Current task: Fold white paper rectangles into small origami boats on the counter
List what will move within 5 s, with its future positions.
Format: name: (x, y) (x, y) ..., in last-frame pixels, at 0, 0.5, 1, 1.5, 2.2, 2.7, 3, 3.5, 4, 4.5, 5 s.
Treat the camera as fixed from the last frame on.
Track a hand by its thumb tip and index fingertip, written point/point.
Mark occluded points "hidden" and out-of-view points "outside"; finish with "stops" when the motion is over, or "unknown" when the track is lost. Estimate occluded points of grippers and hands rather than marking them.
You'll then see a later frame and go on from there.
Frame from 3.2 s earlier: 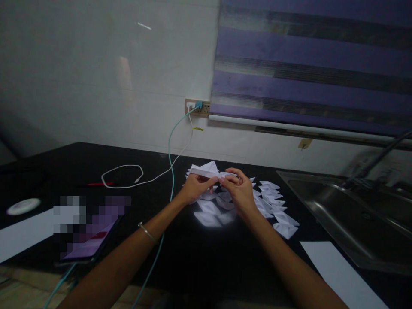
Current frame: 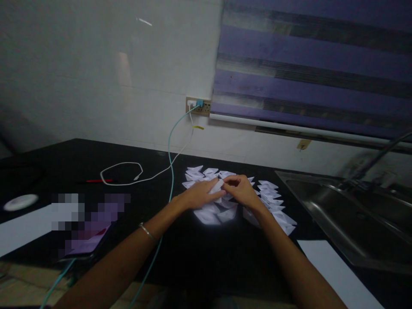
folded white paper: (217, 187) (211, 196) (213, 189) (214, 193) (218, 173) (214, 181) stops
left hand: (221, 191)/(220, 190) (218, 185)/(215, 195) (214, 178)/(213, 187) (216, 182)/(212, 191) (215, 175)/(215, 184) (217, 178)/(219, 185) (217, 179)/(214, 187) (217, 180)/(216, 188) (217, 182)/(215, 181) (211, 181)/(216, 176) (210, 185)/(220, 176)
right hand: (222, 186)/(219, 188) (220, 187)/(218, 193) (219, 180)/(217, 180) (217, 182)/(217, 187) (218, 177)/(223, 182) (213, 185)/(216, 186) (214, 186)/(216, 186) (215, 187)/(218, 184) (222, 183)/(224, 181) (223, 183)/(223, 182) (218, 176)/(215, 181)

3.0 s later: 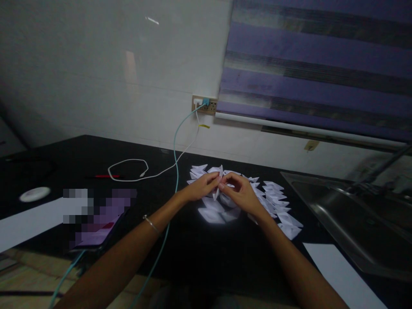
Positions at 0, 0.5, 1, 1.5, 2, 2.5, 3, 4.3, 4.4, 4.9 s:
left hand: (223, 178)/(219, 186) (223, 179)/(221, 187) (222, 181)/(220, 180) (216, 180)/(221, 175) (215, 184)/(225, 175) (221, 180)/(223, 165) (225, 179)/(222, 188) (223, 181)/(217, 190) (225, 184)/(220, 190) (228, 191)/(221, 201)
right hand: (220, 185)/(221, 185) (221, 186)/(224, 183) (227, 183)/(229, 180) (228, 182)/(228, 181) (223, 176)/(220, 180) (223, 180)/(223, 179) (221, 185)/(221, 182) (229, 175)/(228, 184) (229, 175)/(228, 183) (232, 175)/(231, 182)

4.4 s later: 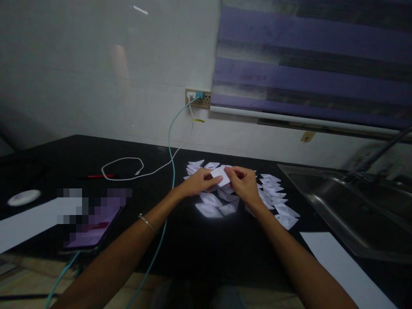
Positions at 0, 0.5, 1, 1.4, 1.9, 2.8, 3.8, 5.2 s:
folded white paper: (221, 176) (221, 176) (225, 173) (218, 168) (219, 168) (219, 168) (220, 169) (216, 171)
left hand: (222, 178)/(216, 185) (224, 185)/(217, 195) (225, 180)/(218, 190) (219, 175)/(218, 180) (215, 172)/(216, 167) (213, 169)/(209, 167) (214, 167)/(208, 167) (217, 168)/(217, 171)
right hand: (225, 168)/(225, 177) (227, 169)/(227, 176) (230, 167)/(230, 170) (221, 178)/(219, 168) (224, 174)/(220, 168) (227, 172)/(226, 167) (229, 169)/(229, 171) (222, 174)/(227, 169)

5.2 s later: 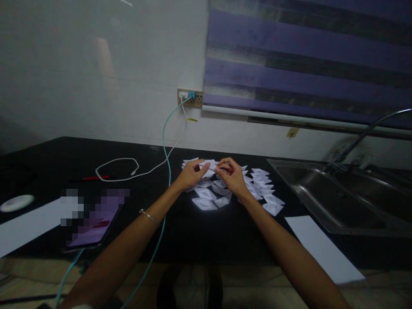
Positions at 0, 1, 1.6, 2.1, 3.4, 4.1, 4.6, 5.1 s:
left hand: (211, 165)/(211, 168) (209, 169)/(207, 176) (210, 161)/(208, 167) (210, 164)/(208, 165) (212, 170)/(213, 172) (211, 168)/(209, 168) (210, 170)/(206, 173) (210, 173)/(209, 175)
right hand: (215, 170)/(220, 166) (213, 171)/(214, 175) (219, 163)/(217, 162) (218, 165)/(217, 166) (214, 170)/(215, 163) stops

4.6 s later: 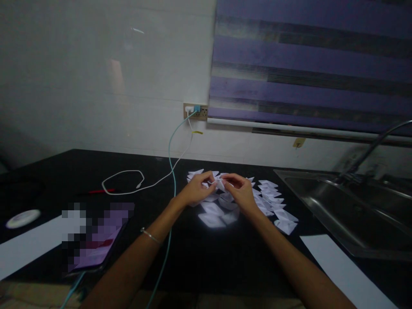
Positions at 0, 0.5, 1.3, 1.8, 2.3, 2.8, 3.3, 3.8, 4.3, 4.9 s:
folded white paper: (219, 184) (219, 183) (219, 177) (218, 177) (214, 181) (216, 184) (211, 184) (215, 183) (218, 184) (216, 187)
left hand: (217, 184)/(213, 186) (217, 186)/(216, 188) (215, 180)/(211, 180) (216, 179)/(209, 173) (220, 182)/(214, 190) (216, 180)/(208, 195) (217, 181)/(207, 194) (220, 186)/(213, 191) (220, 185)/(215, 180) (220, 187)/(218, 187)
right hand: (222, 181)/(221, 179) (221, 182)/(221, 177) (224, 181)/(225, 179) (223, 181)/(227, 175) (219, 184)/(223, 181) (220, 184)/(223, 181) (215, 193)/(215, 184) (215, 192)/(217, 190) (218, 188)/(219, 184) (217, 191)/(220, 188)

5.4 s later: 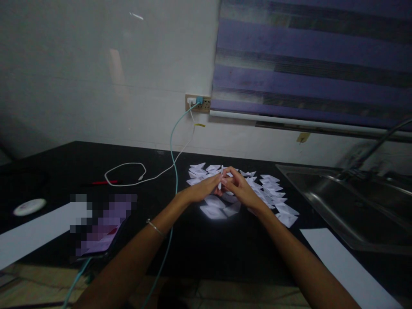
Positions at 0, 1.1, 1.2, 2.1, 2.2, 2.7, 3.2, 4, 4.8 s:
folded white paper: (221, 179) (221, 176) (222, 176) (229, 173) (229, 173) (228, 174) (222, 175) (220, 181) (220, 177)
left hand: (224, 176)/(228, 185) (220, 178)/(223, 167) (220, 177)/(223, 169) (226, 169)/(224, 176) (230, 173)/(225, 179) (230, 173)/(230, 184) (226, 172)/(222, 185) (224, 186)/(226, 183) (226, 184)/(214, 196)
right hand: (223, 181)/(223, 178) (223, 180)/(221, 179) (224, 179)/(222, 178) (233, 177)/(233, 170) (234, 179)/(232, 170) (233, 177)/(227, 175) (230, 173)/(225, 167) (223, 178)/(223, 176) (222, 177)/(223, 177)

